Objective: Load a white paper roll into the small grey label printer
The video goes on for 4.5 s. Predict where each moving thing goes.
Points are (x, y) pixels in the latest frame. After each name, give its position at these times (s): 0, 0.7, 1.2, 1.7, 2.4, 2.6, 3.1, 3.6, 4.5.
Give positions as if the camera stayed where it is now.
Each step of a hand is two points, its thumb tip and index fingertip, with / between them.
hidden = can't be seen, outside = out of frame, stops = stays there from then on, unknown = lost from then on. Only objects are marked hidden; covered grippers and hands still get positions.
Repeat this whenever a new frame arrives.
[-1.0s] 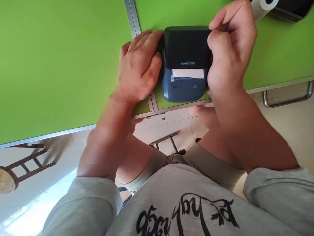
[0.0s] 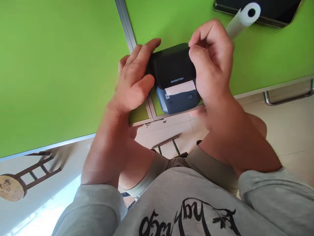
left hand: (154, 78)/(159, 46) (152, 60)/(157, 60) (150, 62)/(156, 64) (147, 72)/(154, 62) (155, 92)/(158, 70) (167, 98)/(157, 69) (185, 109)/(154, 63) (183, 109)/(159, 65) (172, 85)/(158, 42)
right hand: (192, 48)/(191, 55) (186, 50)/(172, 50) (188, 49)/(173, 52) (190, 43)/(176, 53) (194, 42)/(184, 48) (197, 38)/(185, 47) (214, 19)/(196, 46) (201, 31)/(184, 41) (189, 58)/(183, 53)

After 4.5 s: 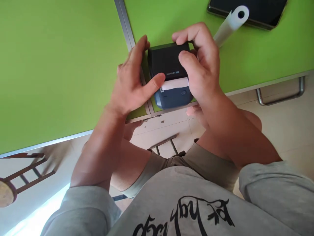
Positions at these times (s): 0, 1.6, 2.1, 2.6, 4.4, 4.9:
small grey label printer: (170, 76) (166, 63) (166, 61) hidden (166, 60) (166, 66)
white paper roll with narrow core: (231, 25) (231, 25) (231, 25) (231, 25) (226, 36) (177, 52)
thin white paper roll with wide black core: hidden (168, 71) outside (207, 41) (197, 34) (197, 34)
left hand: (166, 81)/(153, 42) (144, 43)/(147, 27) (146, 52)/(146, 21) unknown
right hand: (182, 56)/(176, 51) (173, 71)/(165, 60) outside (182, 50)/(197, 46) (215, 58)/(215, 27) (185, 67)/(185, 30)

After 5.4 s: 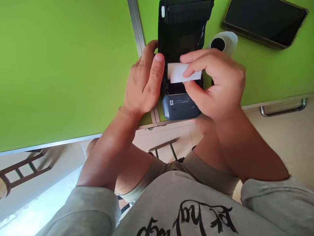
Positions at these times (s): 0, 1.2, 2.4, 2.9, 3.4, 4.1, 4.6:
small grey label printer: (182, 84) (182, 88) (181, 87) (182, 88) (182, 88) (182, 84) (182, 77)
white paper roll with narrow core: (184, 72) (183, 99) stops
left hand: (165, 54)/(168, 46) (160, 62)/(174, 53) (184, 88)/(175, 59) (184, 86)/(176, 57) (185, 123)/(165, 72) (183, 120)/(160, 80) (184, 121)/(158, 78)
right hand: (186, 77)/(181, 82) (182, 123)/(191, 127) (182, 81)/(211, 85) (197, 81)/(209, 99) (198, 71)/(216, 93) (188, 88)/(211, 85) (191, 62)/(191, 63)

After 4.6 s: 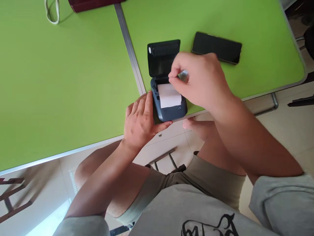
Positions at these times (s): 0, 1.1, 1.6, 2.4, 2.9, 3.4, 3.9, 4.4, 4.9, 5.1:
white paper roll with narrow core: (169, 94) (222, 57) (219, 60) (215, 65) stops
thin white paper roll with wide black core: (184, 75) (184, 75) (184, 75) (194, 84) (172, 83) (167, 84) (164, 87) (165, 90) stops
left hand: (175, 122)/(150, 92) (177, 122)/(151, 91) (177, 123)/(151, 91) (177, 121)/(152, 91) (156, 97)/(151, 83) (159, 102)/(151, 84) (159, 102)/(149, 84) unknown
right hand: (172, 78)/(173, 79) (187, 71)/(186, 59) (187, 76)/(184, 51) (192, 89)/(187, 76) (174, 86)/(170, 81) (167, 86)/(172, 84) (167, 84)/(169, 83) (168, 87)/(164, 88) (168, 90)/(165, 91) (171, 88)/(165, 87)

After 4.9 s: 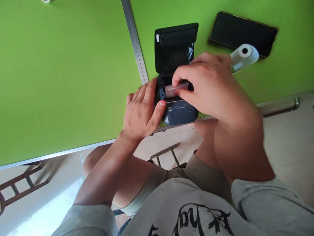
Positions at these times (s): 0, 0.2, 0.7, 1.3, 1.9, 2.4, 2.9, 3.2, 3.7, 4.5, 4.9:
small grey label printer: (177, 87) (177, 87) (176, 87) (177, 88) (179, 98) (179, 96) (178, 97) (179, 96) (179, 96) (177, 86) (179, 86)
thin white paper roll with wide black core: (176, 90) (176, 91) (177, 95) (179, 99) (183, 108) (183, 108) (183, 108) (183, 108) (183, 108) (176, 89) (179, 88)
left hand: (168, 103)/(157, 80) (168, 104)/(161, 79) (179, 103)/(163, 70) (182, 113)/(160, 68) (181, 109)/(168, 73) (182, 118)/(158, 70) (179, 128)/(159, 90) (180, 129)/(160, 89) (181, 127)/(157, 86) (181, 126)/(159, 87) (180, 127)/(162, 88)
right hand: (177, 88)/(174, 89) (181, 86)/(175, 84) (182, 107)/(179, 106) (202, 72)/(201, 27) (179, 92)/(174, 73) (193, 77)/(172, 72) (196, 75)/(175, 73) (203, 76)/(178, 68) (184, 101)/(185, 74) (182, 86)/(173, 80) (187, 91)/(176, 81)

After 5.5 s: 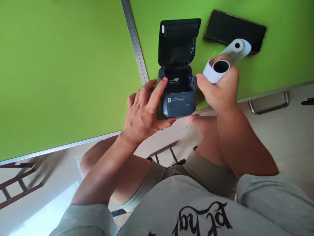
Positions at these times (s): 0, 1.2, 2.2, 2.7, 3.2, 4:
small grey label printer: (177, 81) (178, 80) (178, 80) (178, 80) (178, 85) (178, 90)
white paper roll with narrow core: (235, 50) hidden (180, 80) (181, 89) (179, 90) (182, 99)
thin white paper roll with wide black core: (216, 70) (205, 62) stops
left hand: (179, 120)/(165, 81) (178, 119)/(172, 91) (183, 120)/(170, 79) (177, 119)/(179, 95) (175, 118)/(176, 97) (178, 120)/(173, 86)

